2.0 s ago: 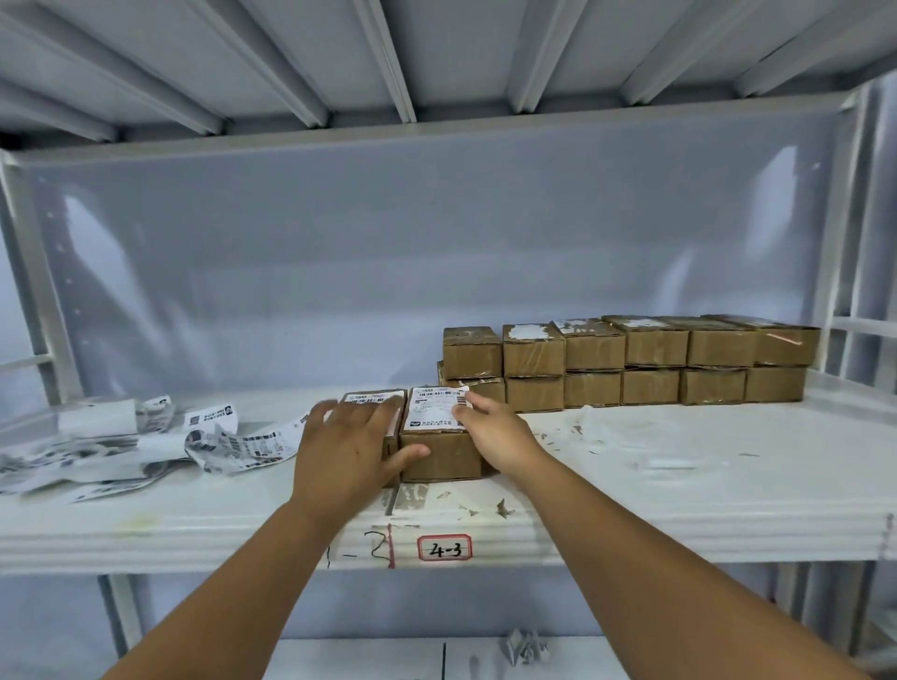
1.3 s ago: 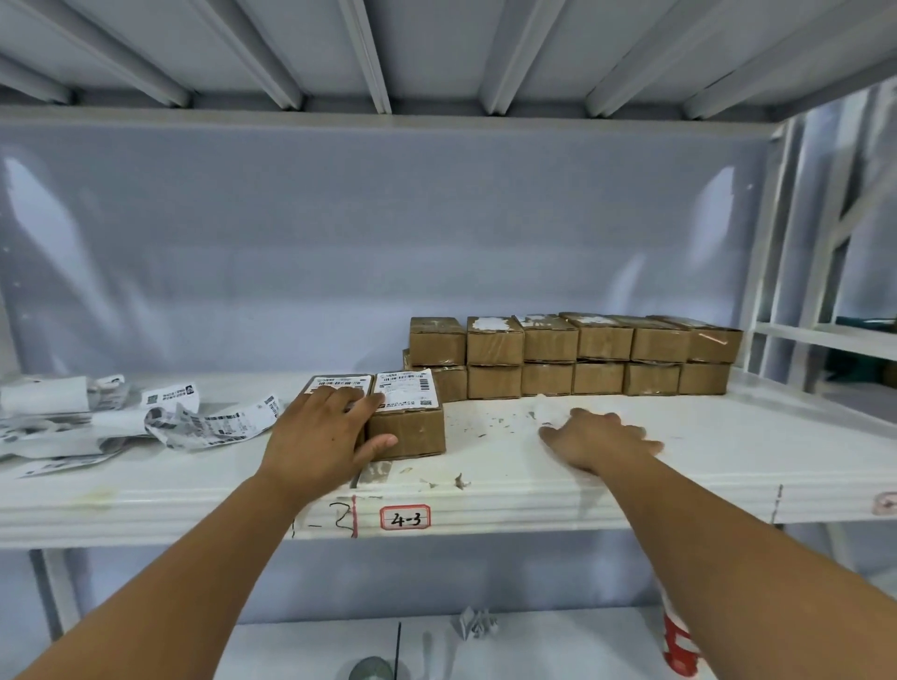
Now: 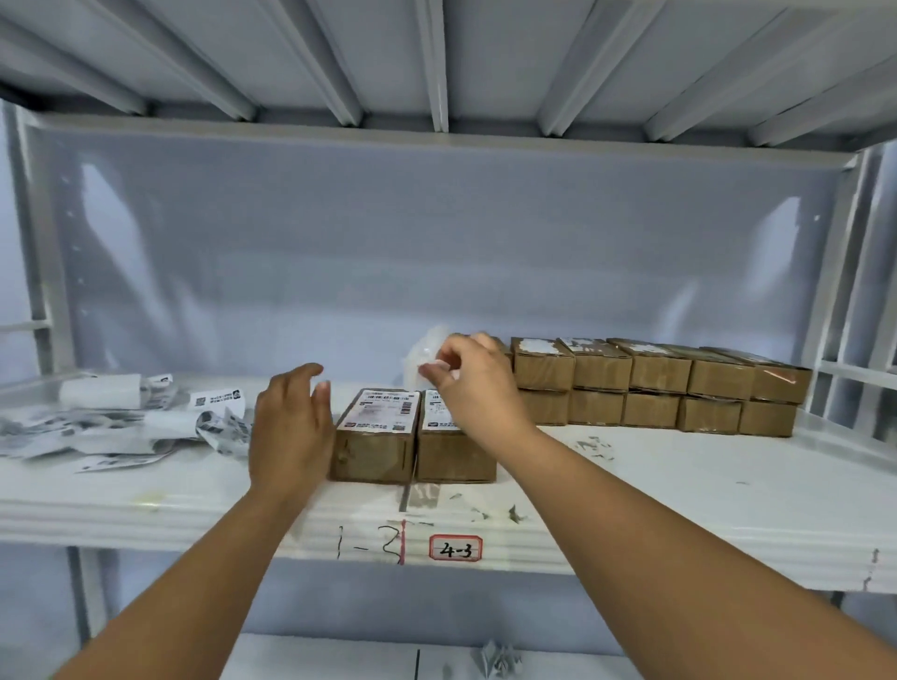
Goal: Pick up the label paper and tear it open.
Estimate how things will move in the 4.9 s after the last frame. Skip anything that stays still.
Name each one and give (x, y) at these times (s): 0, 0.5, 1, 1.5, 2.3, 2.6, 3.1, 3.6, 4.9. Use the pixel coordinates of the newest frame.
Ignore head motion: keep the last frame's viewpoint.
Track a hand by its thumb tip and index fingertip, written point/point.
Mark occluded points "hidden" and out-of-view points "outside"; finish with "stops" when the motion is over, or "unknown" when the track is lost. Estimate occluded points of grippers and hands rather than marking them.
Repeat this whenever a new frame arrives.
white printed shipping label: (224, 432) (230, 412) (235, 393) (255, 391) (439, 347) (429, 361) (431, 312) (508, 341) (580, 394)
small brown cardboard box: (500, 352) (500, 352) (500, 352) (500, 352) (492, 348) (475, 353) (486, 311) (578, 408) (603, 449)
translucent white backing paper: (425, 356) (301, 359) (309, 378) (329, 424) hidden hidden hidden hidden hidden
left hand: (322, 388)/(320, 373) (280, 436)/(274, 427) (224, 430)/(236, 421) (231, 407)/(231, 425) (418, 353)/(421, 375) (414, 371)/(425, 374) (402, 336)/(413, 348) (467, 367)/(477, 376) (571, 447)/(566, 403)
right hand: (422, 359)/(434, 367) (321, 369)/(327, 366) (326, 378)/(335, 367) (364, 379)/(361, 378) (464, 364)/(477, 355) (465, 363)/(468, 336) (472, 321)/(499, 297) (536, 413)/(561, 382) (602, 422)/(608, 415)

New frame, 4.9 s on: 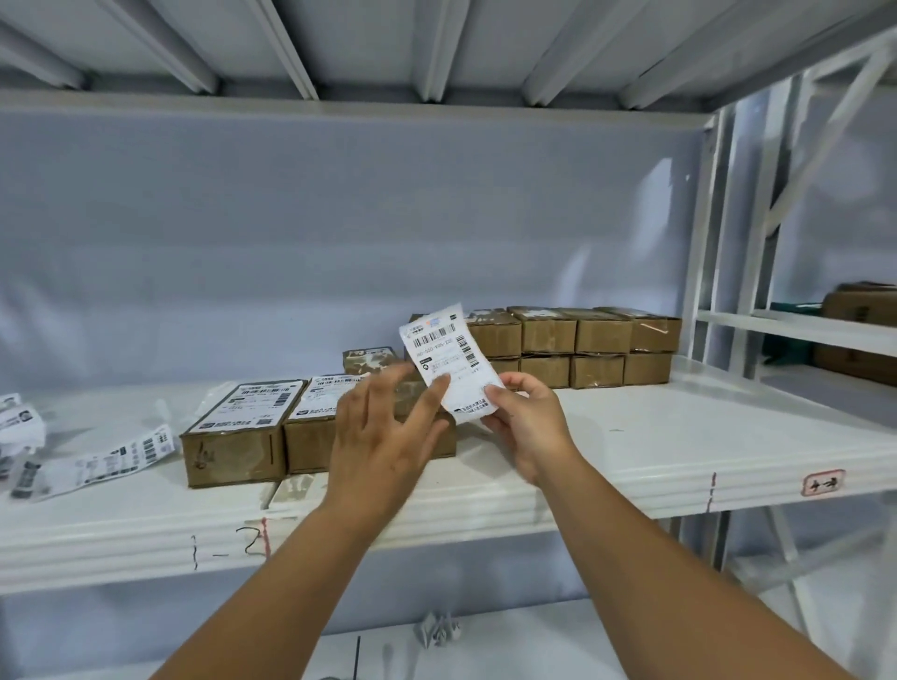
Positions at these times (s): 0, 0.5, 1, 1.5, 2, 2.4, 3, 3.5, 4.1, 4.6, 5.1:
white printed shipping label: (451, 363) (457, 358) (430, 364) (427, 371) (432, 364) (457, 375) (459, 378) (464, 393) (467, 402) (478, 396) (473, 387)
left hand: (442, 417)/(435, 374) (451, 412)/(445, 383) (442, 400)/(422, 370) (437, 406)/(432, 374) (445, 414)/(436, 369) (442, 417)/(433, 400) (447, 417)/(435, 408) (450, 417)/(463, 408) (448, 416)/(460, 404) (453, 406)/(462, 418) (450, 414)/(449, 420)
right hand: (482, 389)/(487, 381) (482, 387)/(503, 380) (445, 400)/(445, 389) (441, 410)/(439, 399) (448, 405)/(445, 403) (460, 395)/(458, 406) (442, 409)/(459, 413) (458, 396)/(477, 408) (466, 391)/(484, 405) (488, 372)/(495, 403) (449, 397)/(462, 421)

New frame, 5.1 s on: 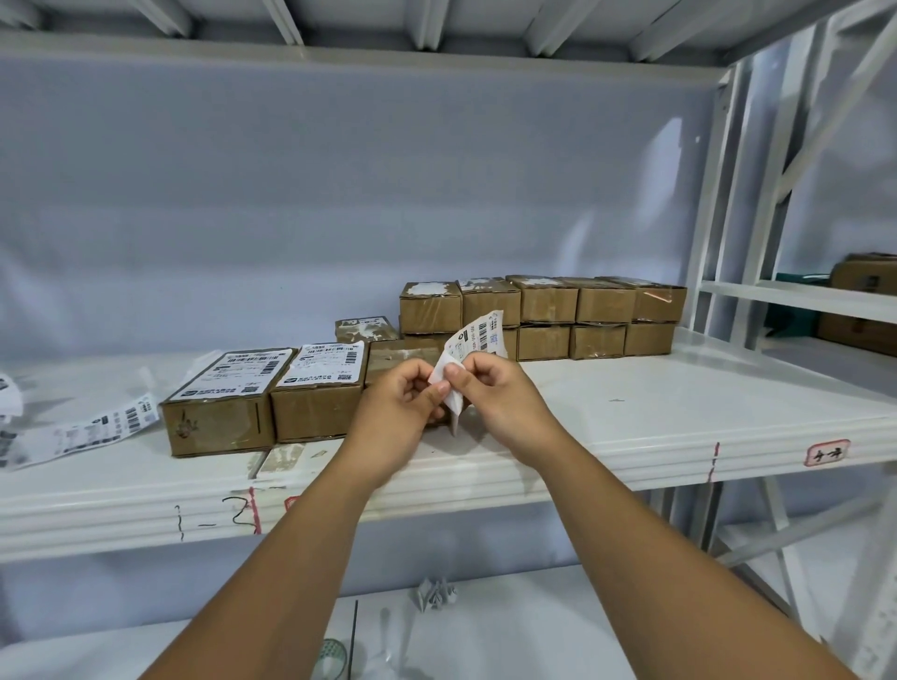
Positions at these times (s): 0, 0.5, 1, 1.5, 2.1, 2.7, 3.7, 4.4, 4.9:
white printed shipping label: (469, 355) (472, 355) (460, 361) (461, 359) (455, 369) (457, 359) (465, 355) (459, 367) (468, 372)
translucent white backing paper: hidden hidden hidden hidden hidden hidden (446, 353) (440, 369) (435, 372)
left hand: (445, 383)/(445, 389) (435, 383)/(434, 393) (432, 374)/(429, 387) (432, 374)/(440, 368) (433, 363)/(438, 366) (439, 377)/(448, 388) (437, 356)/(434, 400) (439, 382)/(444, 391) (425, 376)/(428, 389)
right hand: (445, 365)/(458, 390) (447, 366)/(459, 390) (447, 347)/(431, 390) (434, 387)/(428, 394) (451, 375)/(448, 380) (443, 378)/(436, 385) (467, 362)/(461, 371) (463, 370)/(461, 382) (472, 372)/(466, 372)

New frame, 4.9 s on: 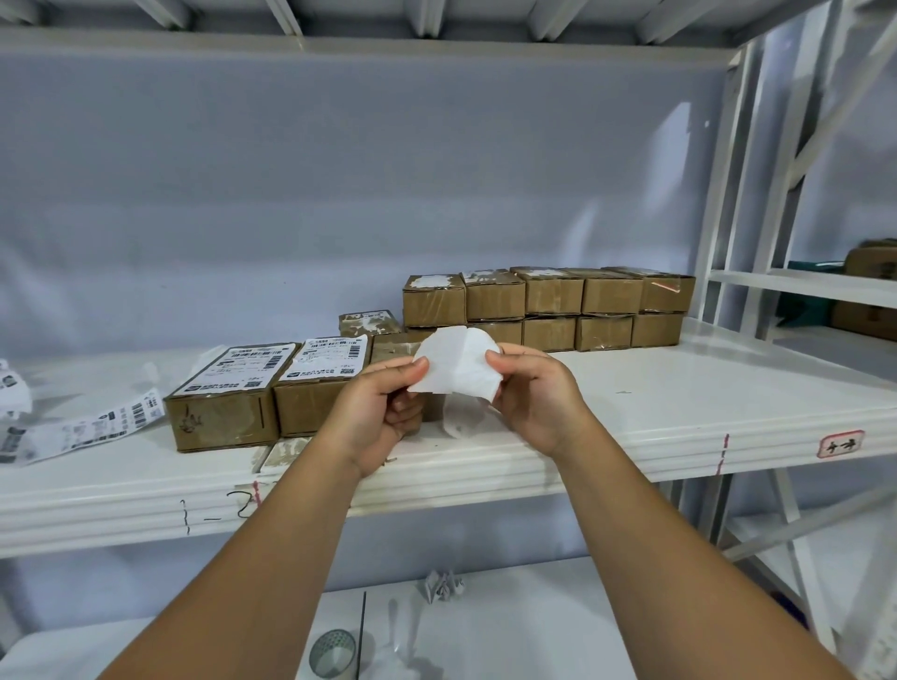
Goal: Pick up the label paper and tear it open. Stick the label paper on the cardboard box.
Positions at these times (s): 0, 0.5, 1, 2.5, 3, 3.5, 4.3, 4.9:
white printed shipping label: (471, 365) (496, 361) (530, 351) (287, 287) (313, 284) (324, 282) (385, 293) (404, 326)
translucent white backing paper: (437, 365) (439, 362) (423, 350) (142, 316) hidden hidden hidden hidden
left hand: (427, 370)/(430, 383) (416, 365)/(418, 375) (382, 353)/(363, 379) (110, 361)/(131, 371) (137, 374)/(169, 348) (209, 317)/(237, 300) (353, 336)/(374, 310) (388, 334)/(393, 304)
right hand: (475, 365)/(469, 365) (510, 354)/(515, 349) (552, 354)/(546, 344) (324, 290)/(319, 278) (337, 298)/(335, 298) (343, 308)/(346, 300) (405, 303)/(387, 295) (416, 343)/(413, 311)

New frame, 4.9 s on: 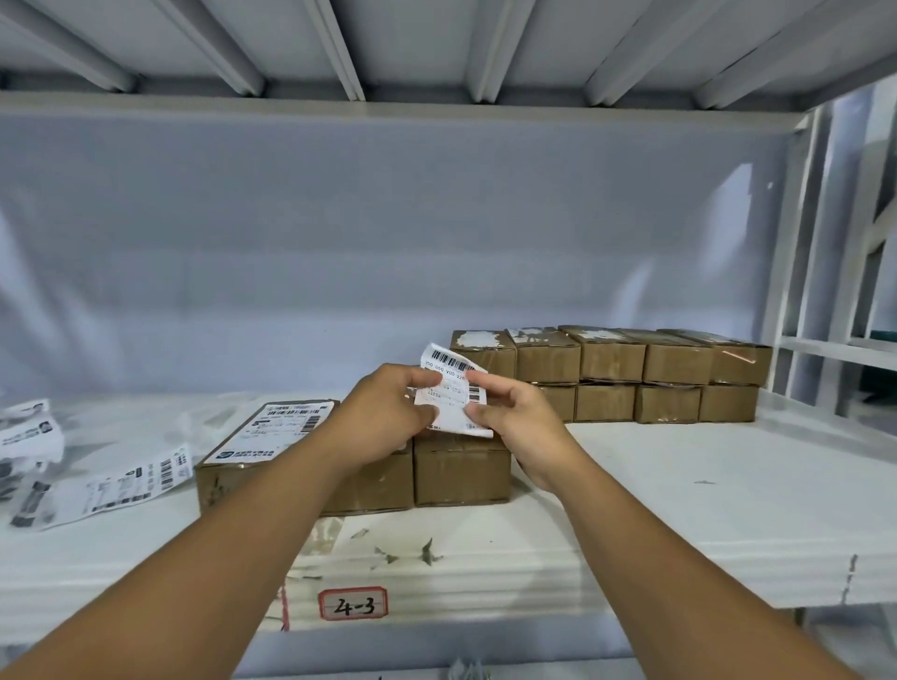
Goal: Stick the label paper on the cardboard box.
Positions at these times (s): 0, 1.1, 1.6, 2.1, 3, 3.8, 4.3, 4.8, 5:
white printed shipping label: (453, 391) (466, 400) (466, 399) (461, 403) (462, 407) (467, 419) stops
left hand: (436, 402)/(442, 367) (475, 440)/(460, 383) (477, 439)/(458, 382) (464, 403)/(469, 420) (472, 427)/(458, 428) (474, 432)/(478, 425) (475, 436)/(472, 407) (483, 444)/(474, 405) (483, 447)/(474, 403)
right hand: (466, 411)/(462, 375) (485, 431)/(477, 386) (487, 439)/(476, 385) (473, 431)/(460, 380) (476, 437)/(460, 430) (468, 430)/(467, 401) (468, 435)/(456, 402) (460, 442)/(460, 393) (465, 452)/(467, 398)

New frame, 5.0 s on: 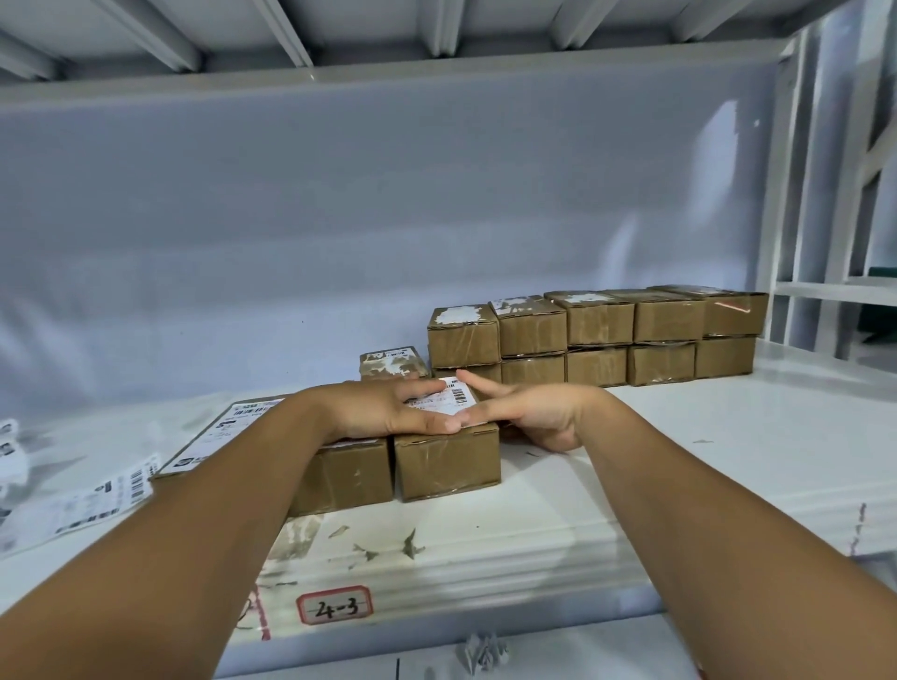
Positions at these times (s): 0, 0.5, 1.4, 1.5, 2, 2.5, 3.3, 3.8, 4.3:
white printed shipping label: (444, 398) (444, 399) (411, 409) (405, 411) (420, 404) stops
cardboard box with yellow sticker and torn label residue: (392, 365) (392, 365) (392, 365) (392, 365) (392, 365) (371, 365) (469, 277) (510, 409) (509, 410)
left hand: (464, 427)/(456, 382) (466, 429)/(442, 390) (307, 467)/(298, 428) (300, 452)/(286, 439) (292, 447)/(280, 435) (292, 457)/(285, 435) (314, 485)/(277, 415) (270, 466)/(239, 426) (270, 470)/(242, 425)
right hand: (447, 434)/(449, 376) (462, 431)/(451, 380) (418, 404)/(410, 393) (411, 401)/(403, 395) (362, 366)/(385, 368) (333, 379)/(374, 371) (454, 303)/(492, 264) (484, 408)/(518, 385) (470, 402)/(509, 392)

